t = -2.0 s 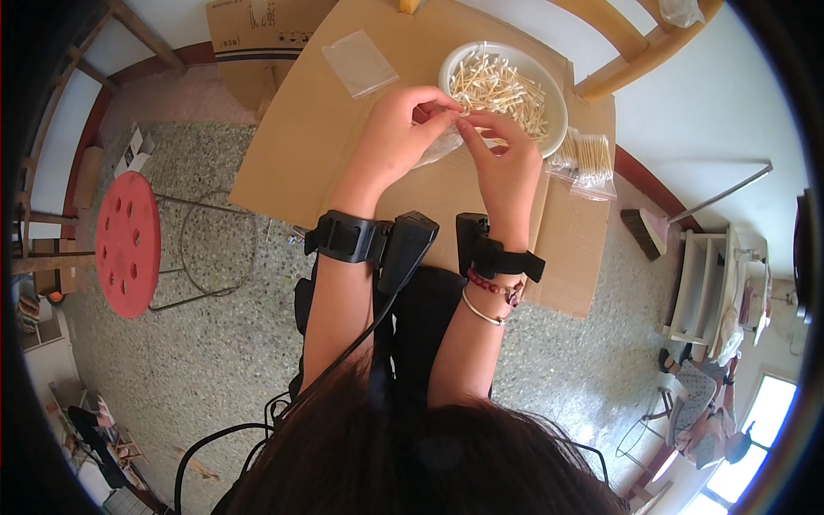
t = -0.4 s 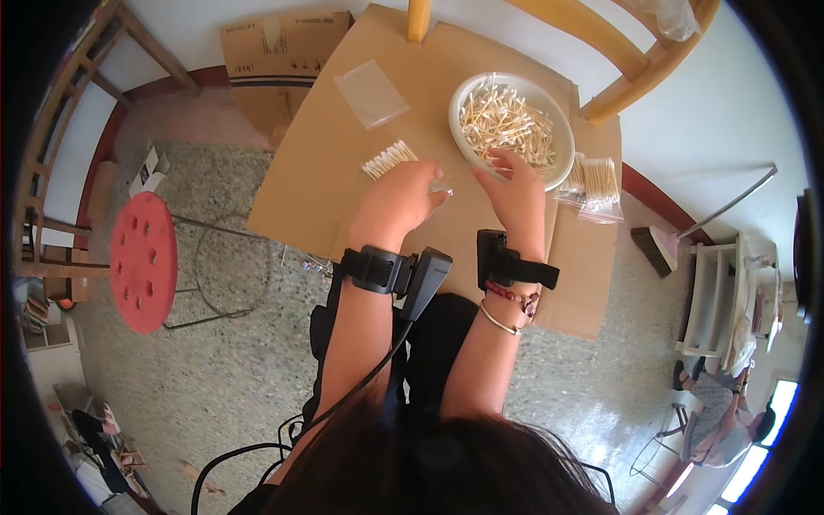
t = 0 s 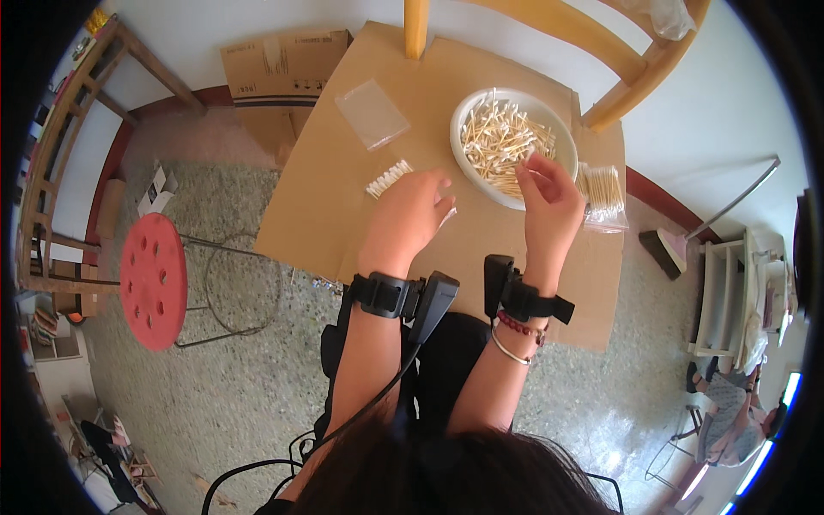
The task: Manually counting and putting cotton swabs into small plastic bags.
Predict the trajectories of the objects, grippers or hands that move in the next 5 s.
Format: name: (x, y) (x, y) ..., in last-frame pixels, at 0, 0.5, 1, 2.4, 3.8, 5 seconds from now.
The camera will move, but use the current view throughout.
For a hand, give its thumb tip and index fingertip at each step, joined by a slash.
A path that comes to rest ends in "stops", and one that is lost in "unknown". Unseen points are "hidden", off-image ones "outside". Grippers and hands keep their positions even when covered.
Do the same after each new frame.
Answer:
wooden cotton swab: (529, 161) (526, 163) (506, 160) (525, 166) hidden hidden
left hand: (452, 198)/(440, 184) (488, 165)/(491, 151) (480, 162)/(479, 147) (460, 160)/(458, 144) (460, 158)/(458, 139) (446, 133)/(447, 120)
right hand: (521, 170)/(527, 157) (518, 165)/(517, 153) (505, 166)/(498, 157) (513, 166)/(519, 155) (465, 154)/(474, 143) (485, 155)/(483, 145)

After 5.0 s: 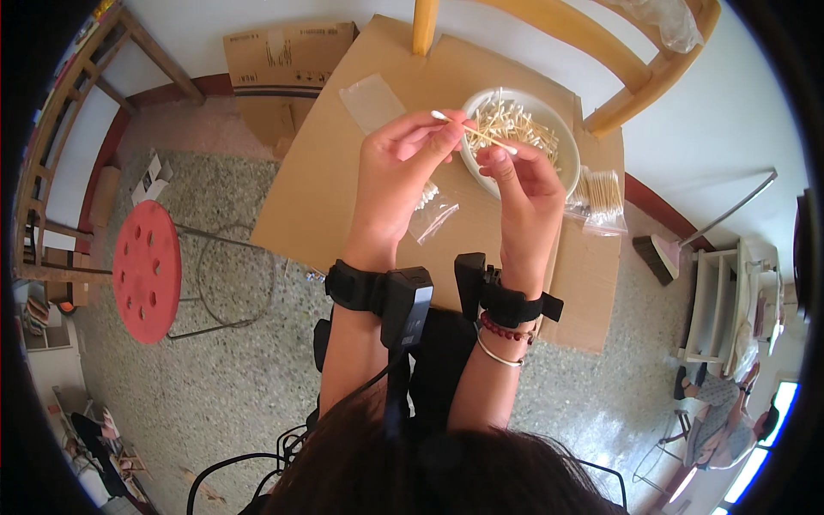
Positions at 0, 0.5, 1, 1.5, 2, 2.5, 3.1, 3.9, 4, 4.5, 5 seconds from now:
small clear zip bag of cotton swabs: (426, 210) (426, 210) (410, 186) (430, 171) (450, 190) (446, 182) (442, 186) (435, 210) (437, 215) (433, 224) (433, 224)
wooden cotton swab: (474, 131) (482, 138) (508, 148) (506, 152) (515, 137) (494, 145) (458, 158) hidden hidden hidden hidden
left hand: (455, 127)/(456, 114) (462, 131)/(467, 128) (421, 233)/(417, 215) (416, 169)/(412, 162) (436, 150)/(440, 143) (440, 151)/(441, 145) (441, 150)/(444, 141) (432, 191)/(431, 179) (434, 191)/(432, 179) (439, 183)/(433, 175) (447, 174)/(441, 163)
right hand: (493, 150)/(490, 141) (501, 145)/(496, 146) (506, 144)/(492, 168) (510, 151)/(503, 147) (515, 139)/(524, 126) (484, 147)/(493, 147) (467, 159)/(468, 163) (493, 160)/(495, 141) (491, 158)/(495, 140) (500, 166)/(507, 143) (510, 149)/(519, 136)

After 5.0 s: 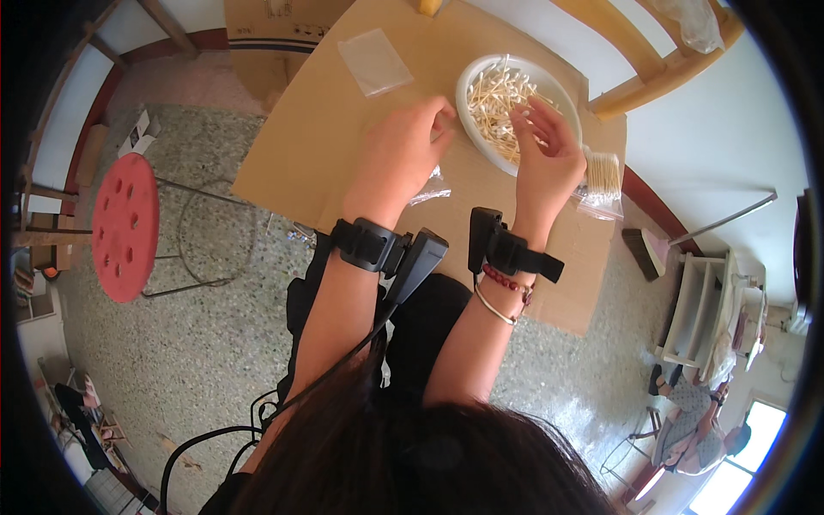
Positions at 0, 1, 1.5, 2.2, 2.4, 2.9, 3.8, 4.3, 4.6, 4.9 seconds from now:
small clear zip bag of cotton swabs: (429, 183) (429, 183) (429, 183) (429, 183) (429, 183) (429, 183) (443, 122) (444, 133) stops
wooden cotton swab: (525, 109) (477, 101) (475, 112) (489, 99) (486, 109) (498, 111) (510, 111) (478, 109) (464, 116) (466, 110)
left hand: (445, 134)/(439, 122) (482, 111)/(483, 98) (476, 114)/(477, 100) (486, 108)/(485, 90) (485, 117)/(487, 102) (440, 186)/(439, 163) (438, 123)/(440, 120) (441, 120)/(453, 121) stops
right hand: (514, 115)/(525, 103) (483, 115)/(489, 107) (476, 116)/(484, 103) (509, 106)/(505, 98) (507, 109)/(506, 102) (507, 109)/(510, 112) (511, 110)/(517, 104) (477, 114)/(484, 103) stops

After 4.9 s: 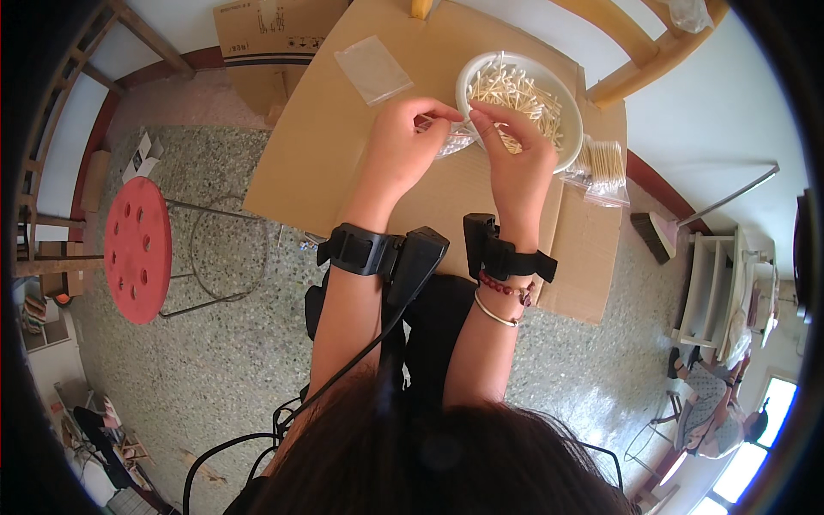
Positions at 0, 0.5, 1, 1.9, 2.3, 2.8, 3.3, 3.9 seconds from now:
small clear zip bag of cotton swabs: (452, 136) (453, 137) (458, 115) (440, 167) (446, 180) stops
wooden cotton swab: hidden hidden hidden hidden (520, 114) (483, 118) (477, 115) (491, 119)
left hand: (444, 124)/(457, 118) (441, 122)/(451, 118) (434, 108)/(439, 107) (442, 162)/(438, 156) (442, 156)/(441, 145) (467, 131)/(468, 118) (477, 122)/(478, 110) (477, 124)/(476, 117)
right hand: (475, 116)/(479, 106) (469, 121)/(469, 116) (493, 113)/(492, 110) (482, 126)/(493, 110) (518, 127)/(528, 99) (491, 121)/(508, 84) (490, 118)/(485, 97) (502, 116)/(512, 91)

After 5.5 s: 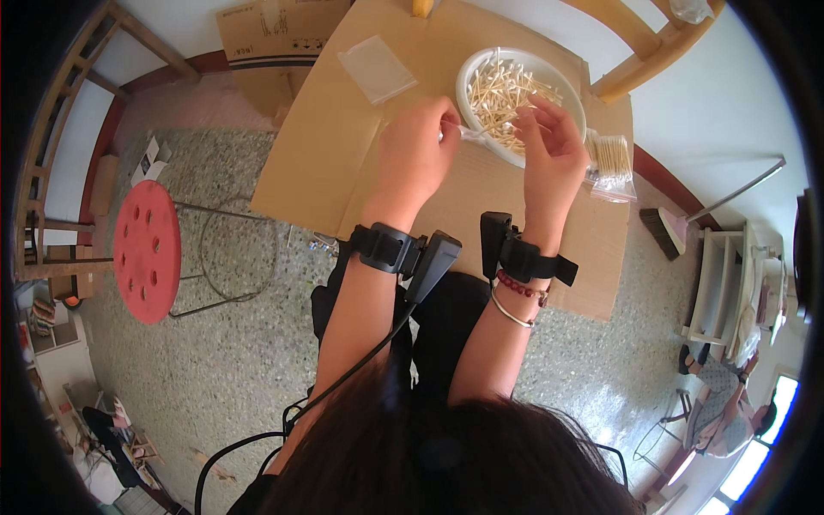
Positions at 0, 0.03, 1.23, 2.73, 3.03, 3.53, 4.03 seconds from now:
small clear zip bag of cotton swabs: (463, 134) (463, 131) (471, 135) (450, 156) (451, 173) stops
wooden cotton swab: (523, 109) (523, 110) (481, 117) hidden hidden hidden hidden
left hand: (452, 131)/(449, 128) (451, 125)/(450, 123) (449, 115)/(462, 113) (445, 150)/(442, 144) stops
right hand: (525, 111)/(528, 101) (524, 111)/(529, 101) (497, 112)/(499, 103) (482, 140)/(498, 118) (474, 144)/(494, 119) (471, 141)/(499, 105) (510, 139)/(530, 118)

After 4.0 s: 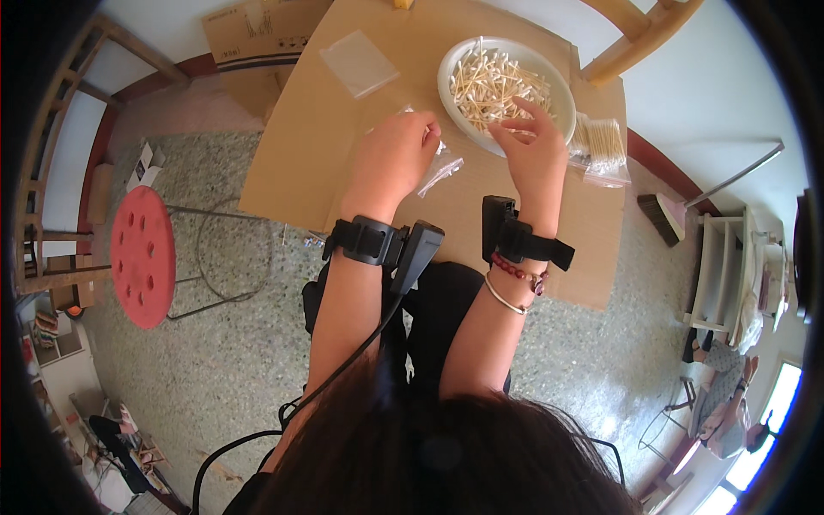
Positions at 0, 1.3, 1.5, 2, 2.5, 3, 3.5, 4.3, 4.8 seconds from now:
small clear zip bag of cotton swabs: (434, 162) (434, 162) (434, 162) (434, 162) (434, 162) (410, 136) (422, 130) stops
wooden cotton swab: (497, 125) (466, 84) (465, 84) (478, 94) (512, 92) (513, 91) (490, 89) (442, 107) hidden
left hand: (433, 136)/(428, 131) (465, 98)/(464, 90) (459, 87)/(461, 79) (469, 104)/(466, 93) (451, 166)/(433, 150) (431, 164)/(425, 158) (409, 104)/(412, 104) (416, 106)/(430, 104) (415, 107)/(429, 105)
right hand: (495, 126)/(515, 104) (492, 93)/(492, 72) (478, 99)/(475, 90) (492, 93)/(492, 88) (504, 90)/(511, 95) (507, 90)/(514, 95) (489, 85)/(506, 79) (452, 111)/(463, 106) (435, 130)/(442, 114)

